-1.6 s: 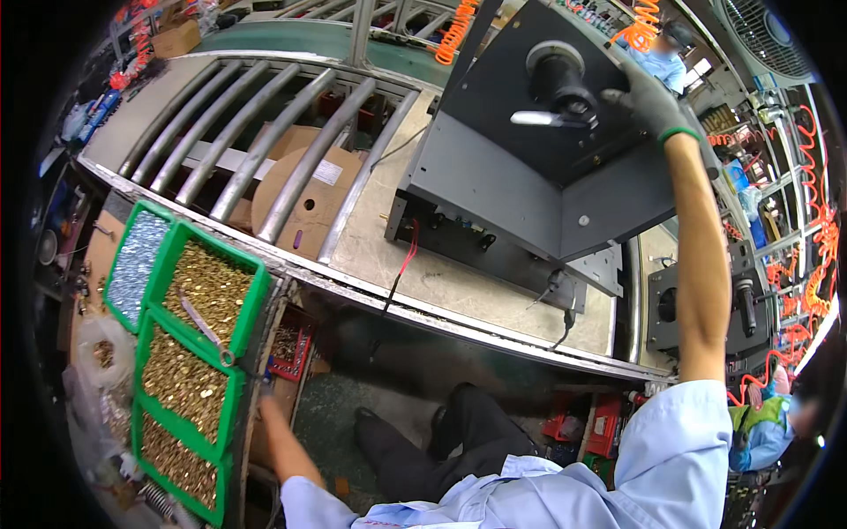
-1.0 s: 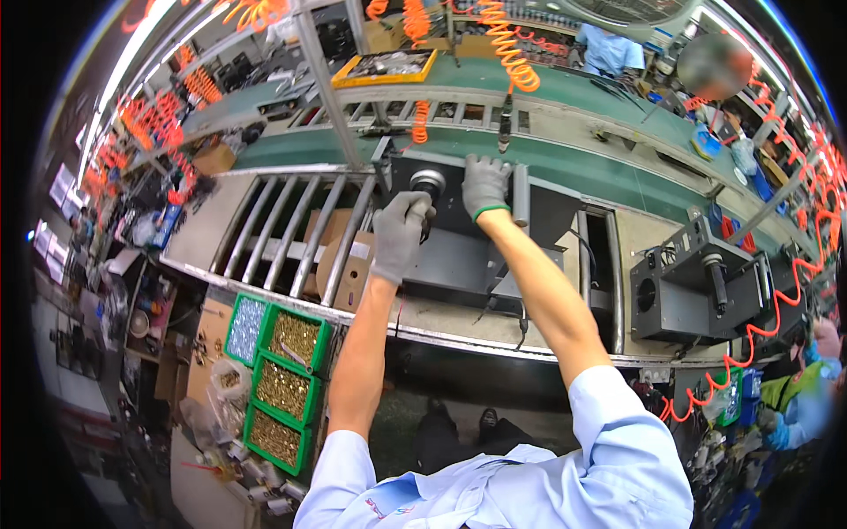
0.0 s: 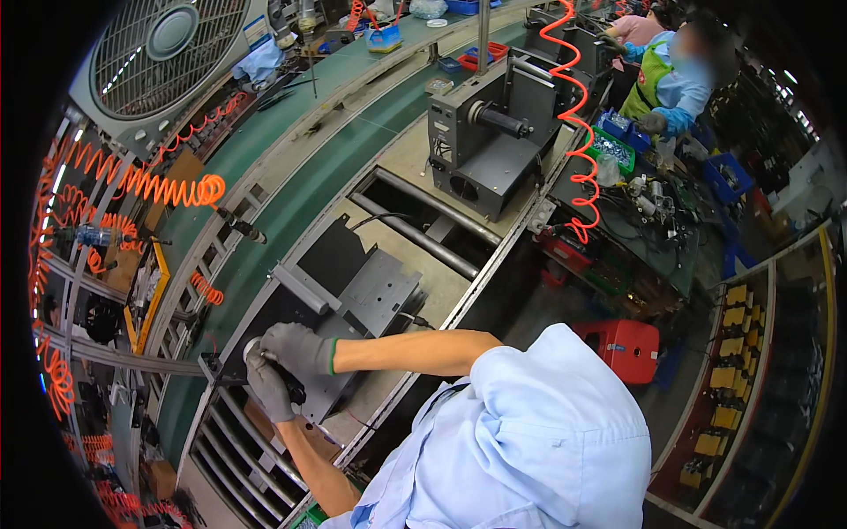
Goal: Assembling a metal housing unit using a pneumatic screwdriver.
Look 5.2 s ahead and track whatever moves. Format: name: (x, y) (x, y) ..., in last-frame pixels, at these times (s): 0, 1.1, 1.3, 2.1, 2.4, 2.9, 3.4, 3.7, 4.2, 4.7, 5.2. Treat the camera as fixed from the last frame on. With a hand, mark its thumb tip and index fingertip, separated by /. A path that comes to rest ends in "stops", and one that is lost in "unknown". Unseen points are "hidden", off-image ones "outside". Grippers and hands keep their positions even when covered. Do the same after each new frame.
dark grey metal housing unit: (318, 331) (319, 334) (316, 353) (302, 345) (305, 339) (299, 342) (296, 353) (298, 354) (304, 348) (300, 353) (302, 355)
left hand: (253, 353)/(264, 343) (254, 358)/(256, 357) (252, 372)/(250, 365) (270, 363)/(263, 355) (312, 408)/(297, 411) (316, 408)/(310, 409) (315, 399)/(312, 399) (322, 419)/(315, 425) outside stops
right hand: (271, 355)/(269, 349) (671, 118)/(673, 121) (634, 126)/(635, 121) (322, 278)/(323, 268) (315, 286)/(315, 276) (282, 308)/(286, 307) (289, 291)/(291, 297) (280, 287)/(282, 289) (282, 276)/(286, 274) (285, 279)/(290, 277) (286, 280)/(294, 282)

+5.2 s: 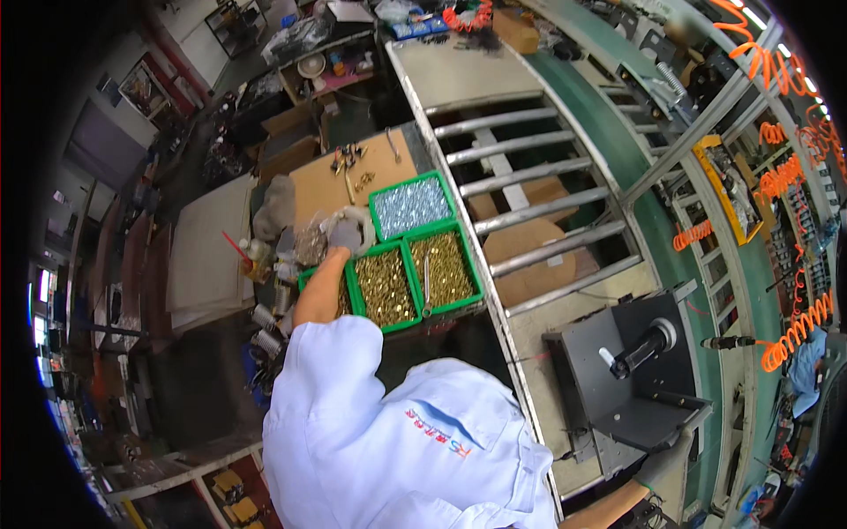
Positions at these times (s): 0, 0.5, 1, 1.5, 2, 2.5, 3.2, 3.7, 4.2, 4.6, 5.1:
dark grey metal housing unit: (627, 380) (628, 381) (635, 376) (647, 390) (654, 395) (654, 395) (659, 393) (658, 395) (658, 397) (655, 397) (650, 397)
left hand: (359, 228)/(357, 226) (339, 218)/(344, 215) (463, 283)/(467, 289) (575, 353)/(573, 350) (582, 353)/(576, 351) (588, 354)/(579, 352) (589, 371)/(588, 363) (587, 389)/(593, 385) (583, 384)/(586, 384) (581, 392)/(582, 388) (579, 389)/(595, 376)

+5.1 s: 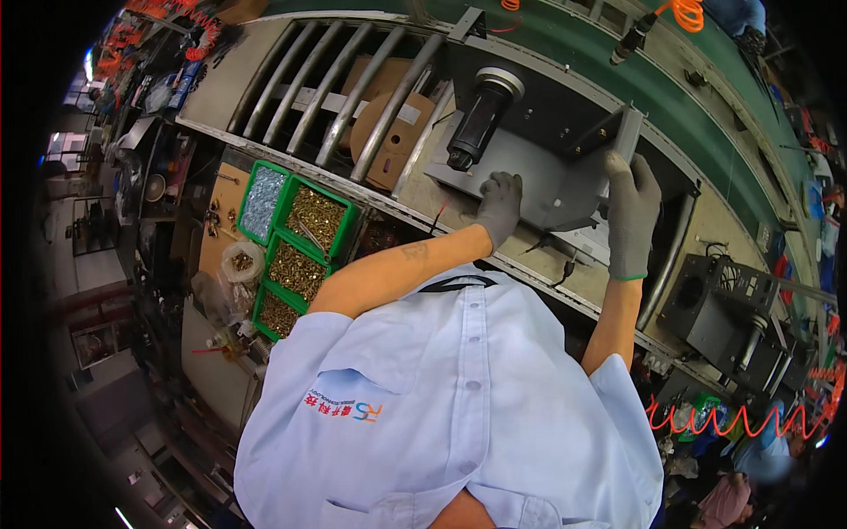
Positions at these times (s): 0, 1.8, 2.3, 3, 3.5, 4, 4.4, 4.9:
dark grey metal housing unit: (540, 152) (576, 164) (584, 178) (569, 171) (567, 176) stops
red pneumatic screwdriver: hidden hidden hidden hidden hidden (726, 421) (667, 256) (454, 77)
left hand: (506, 200)/(510, 176) (476, 198)/(472, 180) (467, 188)/(467, 176) (443, 173)/(452, 169) (445, 177)/(450, 180) (462, 182)/(464, 184) (430, 192)/(436, 189) (327, 213)/(322, 205)
right hand: (612, 156)/(610, 164) (686, 201)/(672, 196) (676, 201)/(661, 195) (627, 362)/(627, 356) (635, 365)/(639, 367) (717, 420)/(722, 419) (719, 281)/(721, 231) (449, 57)/(447, 42)

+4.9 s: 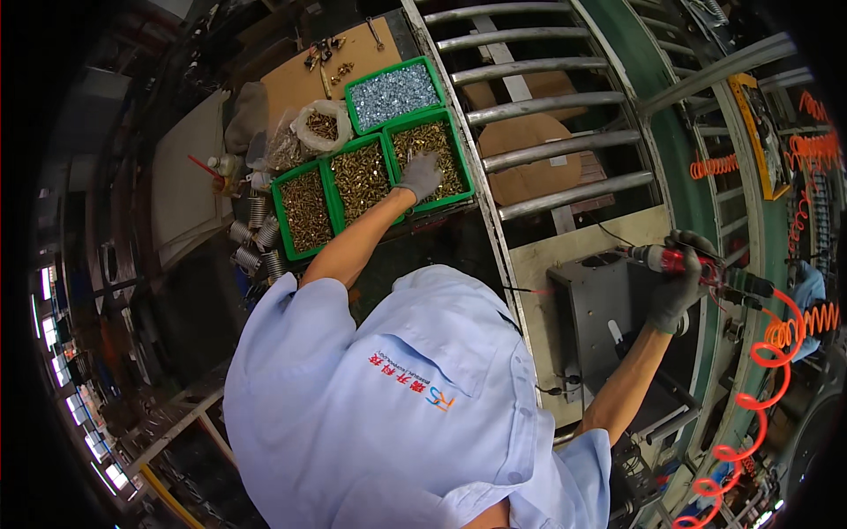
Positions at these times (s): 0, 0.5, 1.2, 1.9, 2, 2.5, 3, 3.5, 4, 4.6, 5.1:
red pneumatic screwdriver: (675, 261) (679, 261) (677, 260) (679, 257) (678, 257) (681, 258) (664, 239) (631, 242) (617, 271) (648, 297) (663, 302)
small brass screw: hidden hidden hidden hidden hidden hidden hidden hidden hidden (646, 218) (666, 214)
left hand: (437, 169)/(436, 155) (435, 158)/(434, 142) (410, 152)/(425, 155) (543, 214)/(549, 220) (565, 224)/(572, 233) (588, 229)/(596, 237) (575, 214)/(576, 224) (555, 222)/(555, 227) (556, 217)/(561, 227) (564, 279)/(554, 280) (578, 294)/(568, 296)
right hand: (690, 253)/(695, 236) (676, 245)/(680, 231) (688, 249)/(692, 232) (696, 249)/(693, 231) (695, 248)/(693, 231) (692, 249)/(693, 232) (663, 245)/(662, 223) (624, 248)/(633, 225) (643, 267)/(618, 256) (640, 327)/(635, 310) (652, 335)/(653, 313)

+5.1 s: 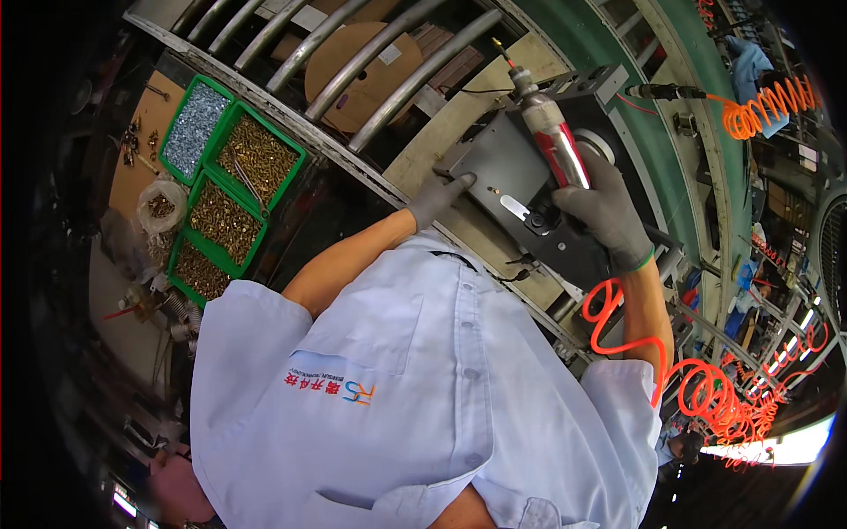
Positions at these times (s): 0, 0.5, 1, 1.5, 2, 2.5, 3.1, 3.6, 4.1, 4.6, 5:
dark grey metal housing unit: (556, 198) (558, 192) (557, 189) (562, 193) (559, 189) (563, 192) (559, 189) (558, 185) (537, 183) stops
red pneumatic screwdriver: (559, 148) (558, 146) (547, 139) (542, 138) (535, 131) (535, 132) (534, 128) (538, 126) (507, 199) (506, 218) (509, 187)
small brass screw: (498, 44) (482, 83) hidden hidden hidden hidden hidden hidden hidden hidden hidden
left hand: (473, 179)/(468, 184) (469, 176)/(465, 184) (474, 171)/(470, 186) (478, 173)/(476, 189) (480, 174)/(484, 190) (483, 179)/(487, 187) (483, 179)/(486, 189) (480, 179)/(480, 193) (433, 163)/(448, 167) (439, 158)/(450, 168) (448, 139)/(459, 153)
right hand: (562, 198)/(555, 167) (577, 191)/(568, 132) (558, 165)/(536, 117) (549, 159)/(529, 124) (550, 153)/(526, 122) (552, 150)/(525, 121) (544, 144)/(527, 127) (551, 149)/(527, 121) (518, 238)/(504, 172) (512, 256)/(501, 191) (519, 225)/(505, 162)

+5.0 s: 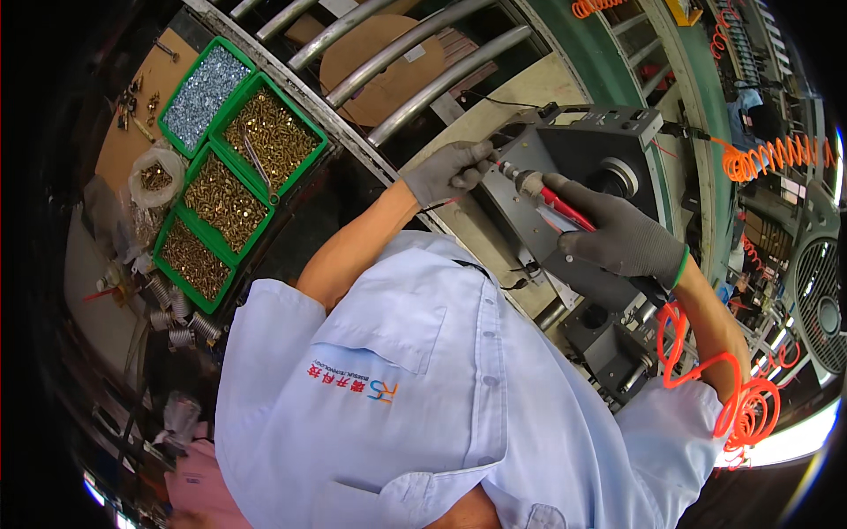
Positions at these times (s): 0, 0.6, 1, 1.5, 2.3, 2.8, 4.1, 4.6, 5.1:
red pneumatic screwdriver: (561, 206) (549, 186) (550, 188) (548, 182) (562, 188) (472, 271) (539, 210) (550, 201) (551, 195)
small brass screw: hidden hidden hidden hidden hidden (450, 177) (607, 147) (614, 145) (617, 142)
left hand: (487, 148)/(494, 162) (497, 194)/(488, 212) (497, 195)/(488, 211) (497, 198)/(486, 212) (469, 194)/(475, 198) (457, 167)/(463, 176) (649, 118)/(640, 104) (650, 135)/(642, 121) (650, 132)/(645, 119)
right hand: (571, 242)/(555, 182) (552, 215)/(539, 178) (557, 213)/(542, 178) (554, 203)/(535, 171) (566, 235)/(556, 189) (464, 305)/(473, 268) (513, 219)/(529, 205) (531, 207)/(537, 200) (534, 196)/(535, 193)

